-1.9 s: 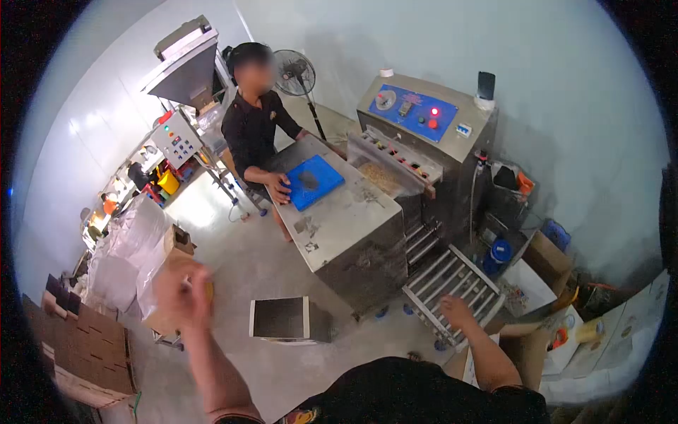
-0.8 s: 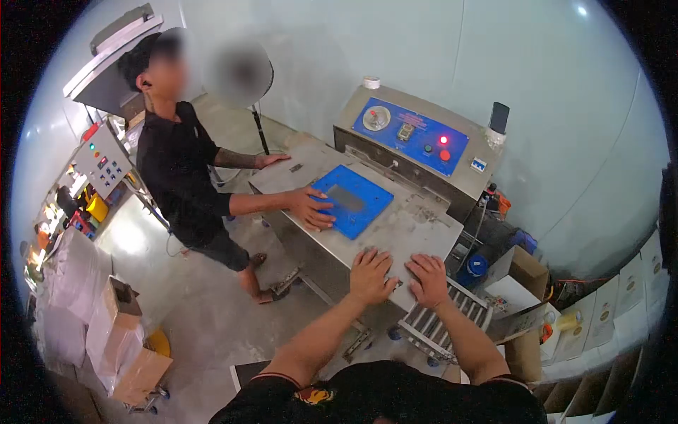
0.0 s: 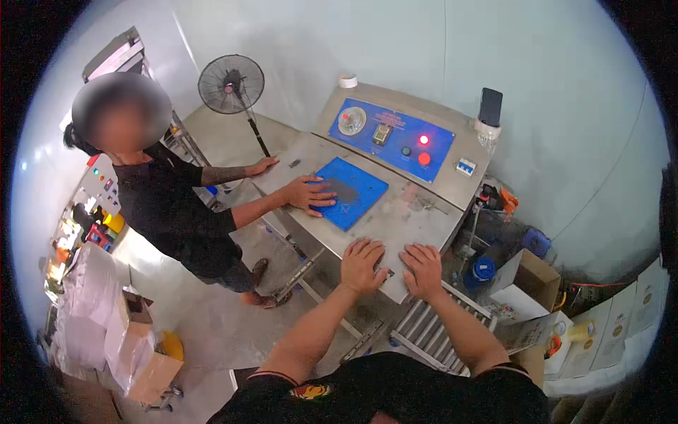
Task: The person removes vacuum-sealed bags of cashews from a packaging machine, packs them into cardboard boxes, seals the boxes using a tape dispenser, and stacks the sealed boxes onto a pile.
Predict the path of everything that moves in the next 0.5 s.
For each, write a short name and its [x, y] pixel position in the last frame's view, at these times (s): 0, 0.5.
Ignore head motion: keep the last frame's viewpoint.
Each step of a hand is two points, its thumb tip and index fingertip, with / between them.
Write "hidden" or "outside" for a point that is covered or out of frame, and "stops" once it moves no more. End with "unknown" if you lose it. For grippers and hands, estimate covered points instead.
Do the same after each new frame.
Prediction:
steel vacuum chamber cover with blue plate: [362, 212] [359, 233]
left hand: [386, 269]/[382, 249] [361, 318]/[347, 297]

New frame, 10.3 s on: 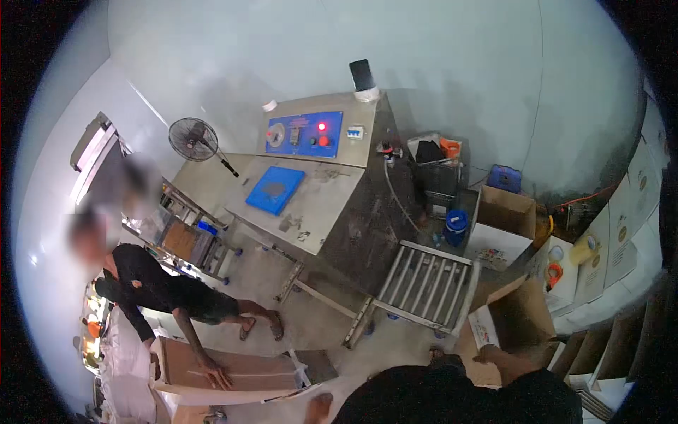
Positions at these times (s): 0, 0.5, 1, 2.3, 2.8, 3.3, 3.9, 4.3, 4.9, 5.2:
steel vacuum chamber cover with blue plate: [291, 210] [290, 218] [285, 234] [257, 278] [255, 278] [252, 275] [258, 280] [258, 281] [257, 282] [252, 282]
vacuum-sealed bag of cashews: hidden hidden hidden [301, 214] [301, 214] [301, 214] [301, 214] [303, 218] [334, 230] [379, 246]
rectangular metal mold box: hidden hidden hidden [298, 222] [298, 222] [298, 222] [303, 221] [309, 226] [350, 243] [389, 259]
white cardboard box: [511, 323] [510, 323] [501, 289] stops
left hand: [330, 394]/[326, 392] [332, 214]/[322, 199] [350, 207]/[343, 197] [323, 256]/[315, 248] [318, 258]/[316, 246] [313, 255]/[311, 242] [289, 228]/[285, 226] stops
right hand: [473, 357]/[482, 358] [494, 326]/[493, 325] [473, 372]/[470, 375] [381, 232]/[380, 246] [342, 199]/[335, 211] [337, 221]/[334, 226] [328, 217]/[326, 219] [330, 222]/[329, 225] [375, 238]/[375, 241] [428, 259]/[429, 258]

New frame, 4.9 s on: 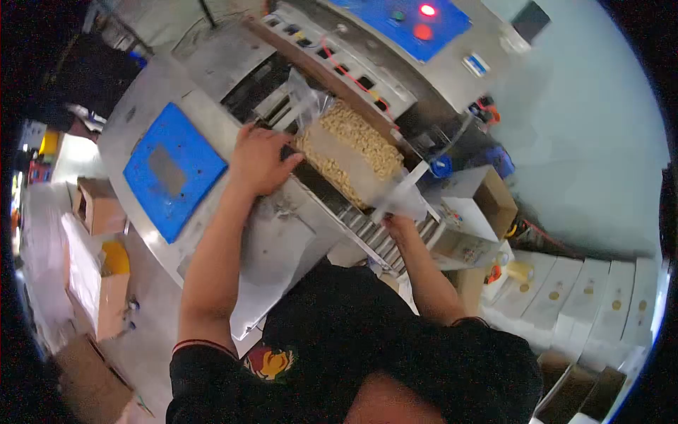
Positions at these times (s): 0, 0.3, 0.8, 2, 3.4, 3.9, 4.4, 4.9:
vacuum-sealed bag of cashews: [347, 155] [385, 194] [418, 224] [397, 214] [521, 304] [510, 338] [465, 311] [447, 292]
rectangular metal mold box: [345, 161] [382, 198] [416, 220] [401, 217] stops
left hand: [298, 157]/[288, 139] [299, 159]/[290, 144] [368, 195]/[366, 182] [419, 195]/[413, 195] unknown
right hand: [396, 193]/[392, 192] [433, 238]/[430, 231] [461, 267]/[465, 256] [436, 222]/[433, 227] [591, 408]/[586, 400] outside/[544, 423] [508, 376]/[504, 372] [546, 385]/[544, 374]

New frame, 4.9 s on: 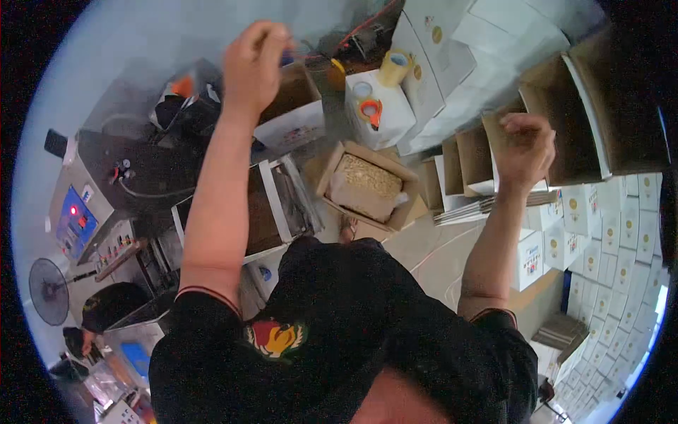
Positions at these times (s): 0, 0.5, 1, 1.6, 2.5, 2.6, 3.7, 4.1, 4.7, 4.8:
rectangular metal mold box: [244, 212] [241, 220] [260, 208] [313, 227] [330, 290] [321, 303] [290, 374] [280, 372] stops
left hand: [285, 39]/[287, 46] [183, 222]/[170, 227] [187, 236]/[191, 244] [253, 324]/[252, 321] [291, 366]/[298, 364] [287, 373]/[294, 371] [312, 393]/[316, 389] [323, 370]/[322, 368] [375, 297]/[368, 293] [364, 281]/[358, 278]
right hand: [543, 133]/[512, 122] [307, 201]/[309, 201] [280, 202]/[285, 203] [364, 213]/[359, 201] [341, 282]/[343, 279] [325, 296]/[330, 292] [287, 365]/[288, 358] [390, 300]/[394, 294] [455, 273]/[455, 280] [447, 268]/[448, 276]

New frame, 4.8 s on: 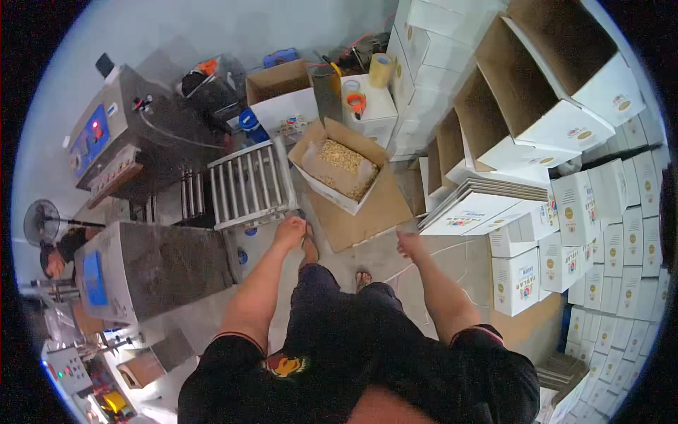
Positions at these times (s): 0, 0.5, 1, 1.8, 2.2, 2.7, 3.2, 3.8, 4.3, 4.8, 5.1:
left hand: [304, 222]/[301, 223] [294, 154]/[288, 147] [316, 139]/[311, 141] [350, 174]/[339, 155] [347, 174]/[339, 156] [303, 144]/[301, 144] [325, 155]/[314, 148] [328, 159]/[318, 149] [336, 161]/[329, 150] [336, 161]/[329, 150] unknown
right hand: [396, 231]/[400, 243] [368, 187]/[370, 197] [361, 215]/[362, 220] [342, 210]/[343, 214] [368, 155]/[370, 155] [344, 158]/[358, 146] [346, 158]/[358, 145] [345, 160]/[357, 146] [356, 151]/[363, 146] [364, 107]/[368, 117] [358, 104]/[364, 111]

